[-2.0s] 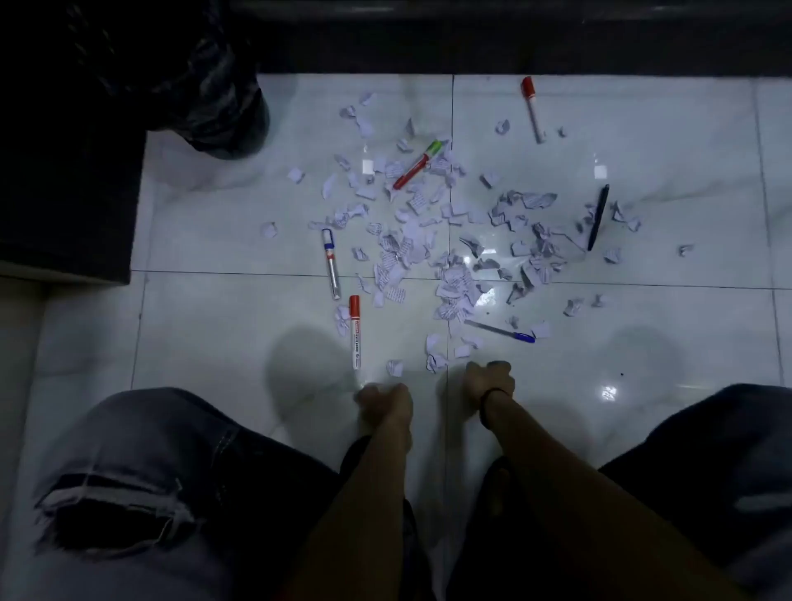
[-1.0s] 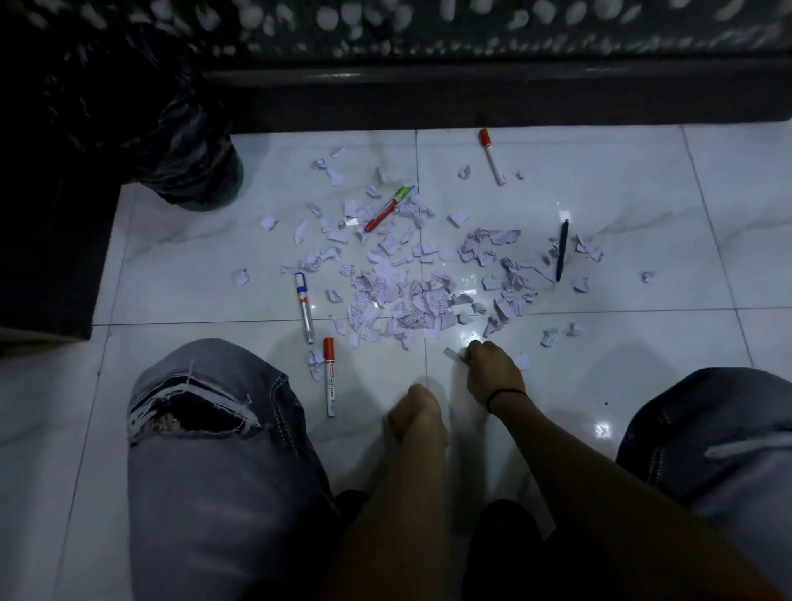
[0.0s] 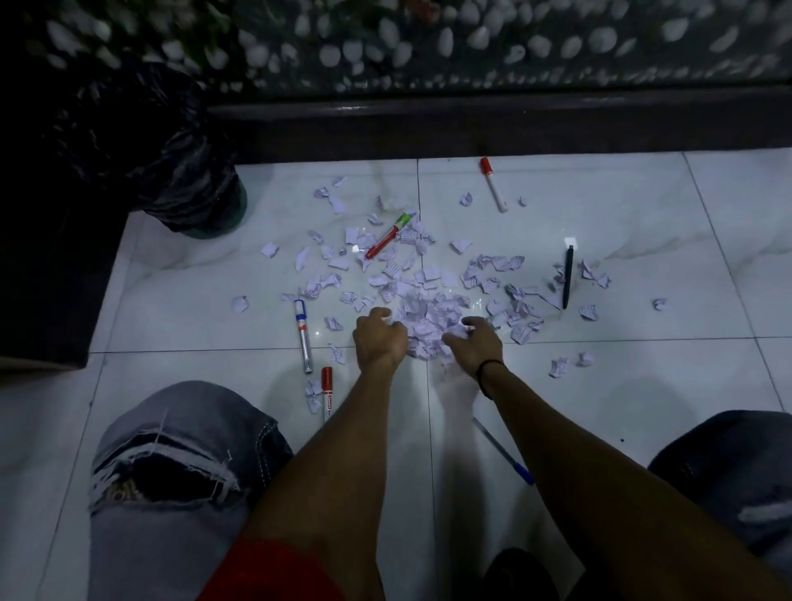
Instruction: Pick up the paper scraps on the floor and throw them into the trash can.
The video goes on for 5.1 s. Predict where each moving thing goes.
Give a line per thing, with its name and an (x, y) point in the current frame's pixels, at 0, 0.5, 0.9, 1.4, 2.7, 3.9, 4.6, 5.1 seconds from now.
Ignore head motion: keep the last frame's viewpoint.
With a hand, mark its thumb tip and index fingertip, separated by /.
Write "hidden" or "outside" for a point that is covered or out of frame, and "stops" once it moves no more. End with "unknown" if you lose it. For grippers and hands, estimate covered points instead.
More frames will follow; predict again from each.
white paper scraps: (427, 320) (421, 336) (415, 343) (423, 346) (143, 120) (161, 157) stops
left hand: (395, 324)/(388, 310) (412, 316)/(411, 299) (377, 387)/(389, 310) (416, 365)/(411, 337) (72, 110)/(83, 99) (240, 302)/(230, 307) (311, 282)/(315, 264) (329, 316)/(305, 307)
right hand: (440, 338)/(461, 326) (410, 349)/(431, 304) (420, 401)/(439, 307) (415, 360)/(430, 343) (102, 95)/(113, 94) (356, 293)/(353, 301) (394, 308)/(425, 303) (348, 346)/(361, 343)

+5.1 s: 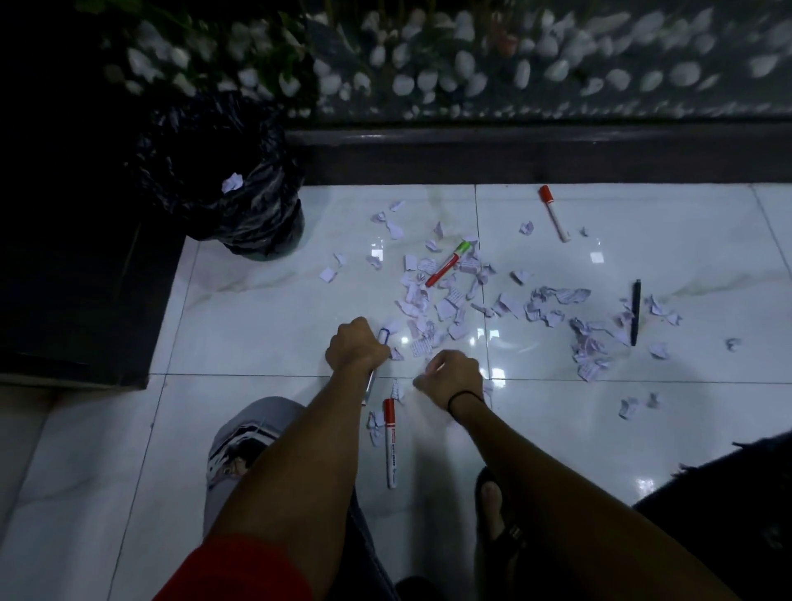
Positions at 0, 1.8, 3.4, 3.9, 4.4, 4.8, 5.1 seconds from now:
white paper scraps: hidden hidden (442, 338) (442, 330) (453, 344) (478, 337) (494, 334)
blue-capped marker: (374, 366) (319, 361) stops
red-capped white marker: (390, 442) (351, 378) (349, 369) stops
left hand: (393, 348)/(367, 336) (407, 396)/(412, 395) (419, 365)/(404, 361) (469, 376)/(456, 371) (451, 374)/(448, 375) (450, 353)/(447, 367) (452, 318)/(447, 321)
right hand: (415, 381)/(428, 377) (466, 381)/(469, 379) (541, 394)/(550, 391) (605, 402)/(615, 398) (582, 353)/(593, 354) (579, 338)/(604, 333) (577, 313)/(597, 308)

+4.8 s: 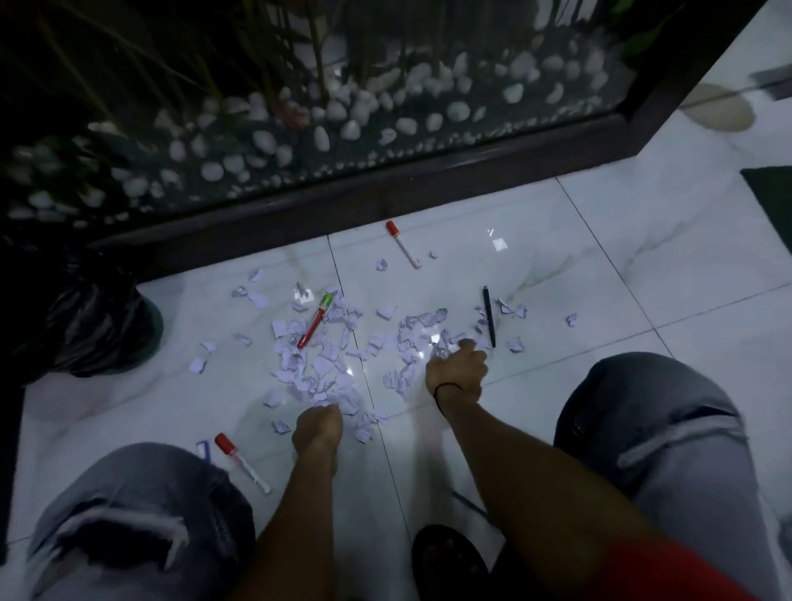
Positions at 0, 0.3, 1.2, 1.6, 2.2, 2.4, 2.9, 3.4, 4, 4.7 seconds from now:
white paper scraps: (353, 384) (372, 375) (352, 386) (363, 387) (369, 400) (354, 385) (236, 332) outside (46, 312) (46, 312)
left hand: (327, 410)/(333, 422) (322, 375)/(323, 377) (303, 388)/(289, 372) (322, 417)/(305, 370) (372, 428)/(360, 399) (354, 412)/(351, 391) (237, 369)/(231, 336) outside outside (331, 328)/(335, 320)
right hand: (439, 358)/(461, 346) (437, 333)/(456, 322) (370, 363)/(367, 349) (407, 397)/(403, 358) (359, 410)/(365, 391) (351, 401)/(352, 388) (232, 356)/(229, 338) outside (6, 293)/(3, 278) (353, 315)/(353, 305)

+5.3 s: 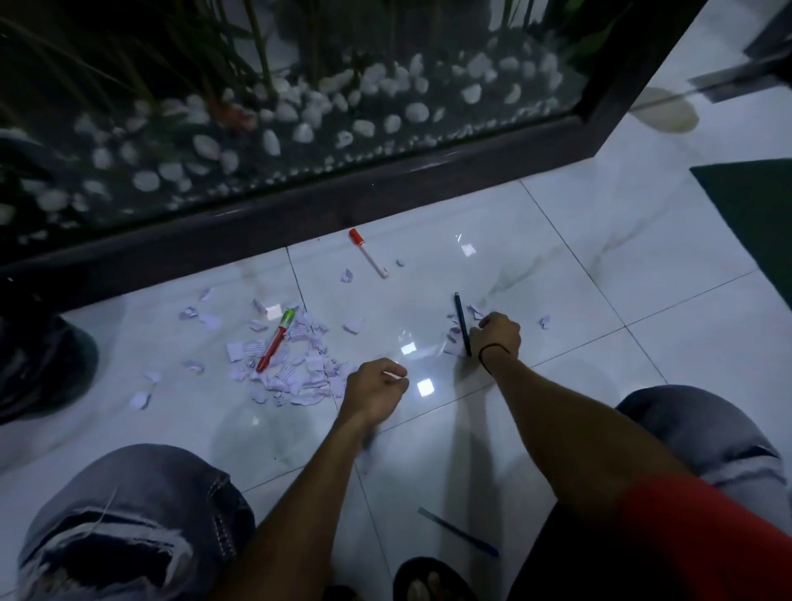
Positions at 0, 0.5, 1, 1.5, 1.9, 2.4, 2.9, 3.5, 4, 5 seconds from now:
white paper scraps: (303, 372) (303, 372) (303, 372) (303, 372) (303, 372) (303, 372) (296, 363) (369, 363) (345, 369) (339, 391)
black pen: (463, 325) (459, 317) (440, 272) (433, 275) stops
left hand: (402, 382)/(408, 376) (394, 386)/(399, 378) (380, 391)/(383, 386) (342, 392)/(346, 394) (331, 377)/(339, 384) (371, 364)/(363, 352) (367, 369)/(349, 343) (362, 376)/(352, 350) (339, 311)/(332, 284) (308, 365)/(325, 326)
right hand: (471, 330)/(479, 330) (447, 331)/(464, 316) (437, 282)/(449, 287) (409, 263)/(417, 252) (397, 326)/(388, 323) (490, 294)/(508, 287) (409, 350)/(411, 332) (402, 377)/(423, 355) (394, 351)/(412, 321) (383, 361)/(407, 323)

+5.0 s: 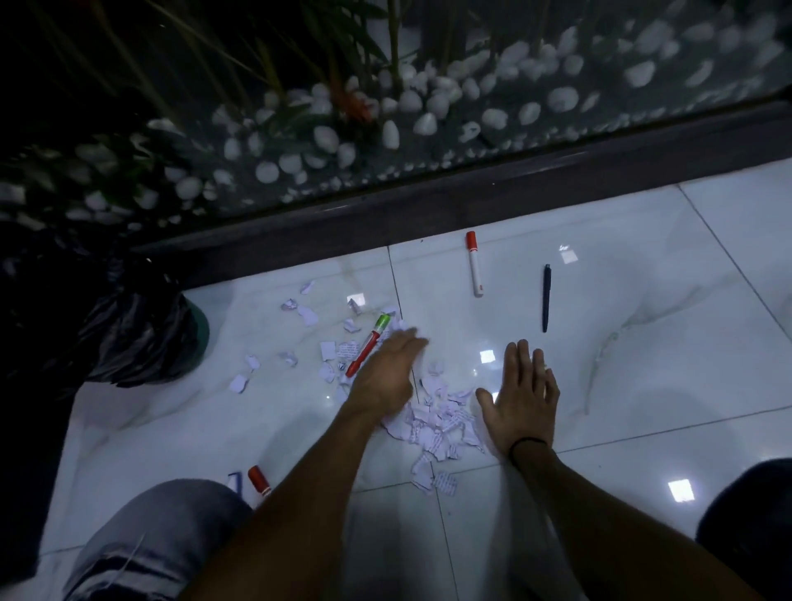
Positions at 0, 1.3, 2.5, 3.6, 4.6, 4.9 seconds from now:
white paper scraps: (433, 419) (416, 416) (436, 416) (194, 340) (101, 321) (85, 327)
left hand: (400, 380)/(421, 339) (404, 415)/(388, 376) (437, 432)/(420, 399) (148, 394)/(137, 353) (4, 326)/(19, 305) (130, 397)/(150, 389)
right hand: (482, 389)/(516, 349) (403, 415)/(415, 368) (432, 439)/(443, 405) (143, 388)/(148, 357) (34, 301)/(27, 295) (172, 369)/(162, 366)

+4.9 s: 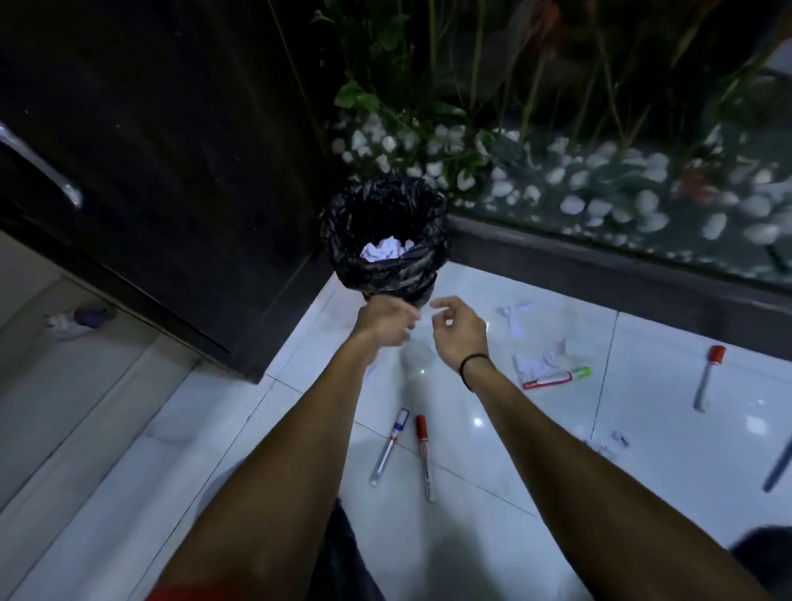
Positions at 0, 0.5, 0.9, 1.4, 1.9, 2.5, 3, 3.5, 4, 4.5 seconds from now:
white paper scraps: (535, 364) (535, 364) (523, 367) (523, 372) (536, 373) (517, 390) (542, 412) (563, 440) (574, 455) (570, 482)
red pen with green cap: (556, 378) (556, 378) (556, 379) (566, 391) (643, 387) stops
left hand: (408, 316)/(420, 318) (413, 382)/(394, 356) (467, 371)/(456, 334) (496, 397)/(495, 372) (498, 377)/(498, 348) (516, 317)/(518, 294) (528, 354)/(528, 332) (522, 409)/(528, 381) (549, 422)/(543, 400) (571, 420)/(567, 399)
right hand: (443, 315)/(434, 308) (518, 408)/(514, 399) (536, 399)/(538, 384) (576, 400)/(569, 389) (580, 356)/(593, 342) (546, 395)/(563, 378) (564, 404)/(564, 378) (603, 443)/(607, 424) (582, 453)/(591, 421) (579, 480)/(578, 446)

